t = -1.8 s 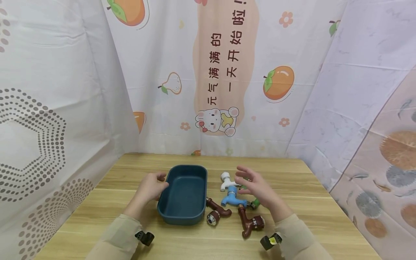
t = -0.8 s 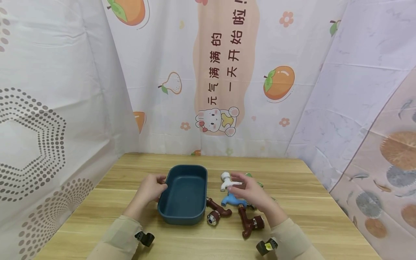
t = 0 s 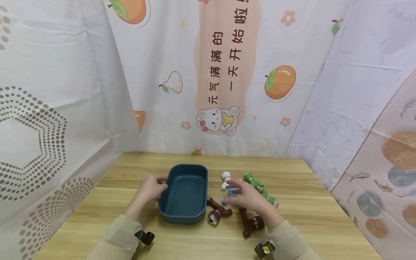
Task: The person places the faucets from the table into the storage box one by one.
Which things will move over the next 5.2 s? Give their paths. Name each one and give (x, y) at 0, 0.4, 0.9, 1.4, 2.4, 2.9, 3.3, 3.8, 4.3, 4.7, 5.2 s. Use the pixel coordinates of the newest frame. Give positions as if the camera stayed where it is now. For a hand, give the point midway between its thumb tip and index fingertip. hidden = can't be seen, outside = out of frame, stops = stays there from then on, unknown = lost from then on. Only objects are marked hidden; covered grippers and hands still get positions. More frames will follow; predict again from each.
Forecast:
brown faucet: (218, 211) (218, 211) (218, 211) (218, 211) (218, 211) (217, 211) (218, 210) (218, 208) (219, 207) (221, 201) (225, 192)
right hand: (224, 192) (222, 197) (220, 202) (220, 206) (219, 214) (218, 213) (219, 213) (218, 211) (219, 212) (220, 207) (226, 198)

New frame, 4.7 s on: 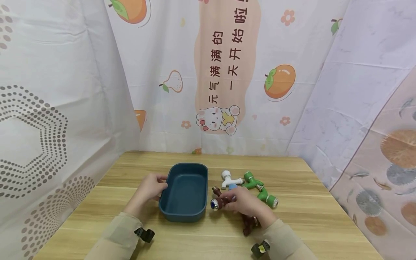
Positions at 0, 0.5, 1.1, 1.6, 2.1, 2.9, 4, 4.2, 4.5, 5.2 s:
brown faucet: (221, 199) (225, 190) (231, 185) (230, 185) (227, 183) (219, 177) (203, 171) (200, 171) (197, 172) (194, 172)
right hand: (220, 206) (226, 196) (231, 189) (230, 189) (228, 187) (219, 180) (202, 175) (199, 175) (196, 176) (193, 176)

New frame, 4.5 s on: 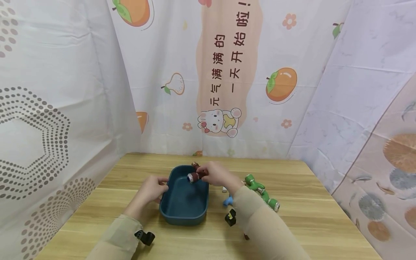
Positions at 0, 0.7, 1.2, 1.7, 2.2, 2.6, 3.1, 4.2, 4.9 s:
brown faucet: (198, 174) (195, 175) (193, 175) (192, 177) (193, 188) stops
right hand: (197, 178) (194, 178) (192, 179) (191, 180) (192, 177) (192, 177) (197, 174) (221, 169) (233, 170)

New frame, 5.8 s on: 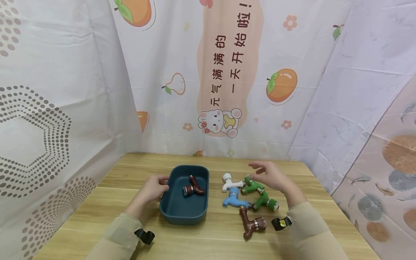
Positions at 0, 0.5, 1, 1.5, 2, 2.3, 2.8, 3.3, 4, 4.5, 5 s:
right hand: (249, 172) (255, 176) (260, 180) (265, 185) (267, 192) (267, 195) (267, 199) (267, 202) stops

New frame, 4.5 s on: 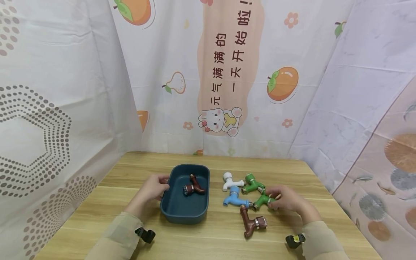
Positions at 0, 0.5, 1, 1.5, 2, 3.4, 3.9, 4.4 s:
green faucet: (266, 199) (266, 199) (265, 199) (266, 198) (266, 195) (267, 191) (266, 189) (261, 189)
right hand: (267, 203) (267, 203) (267, 202) (268, 201) (269, 198) (270, 195) (269, 194) (264, 192)

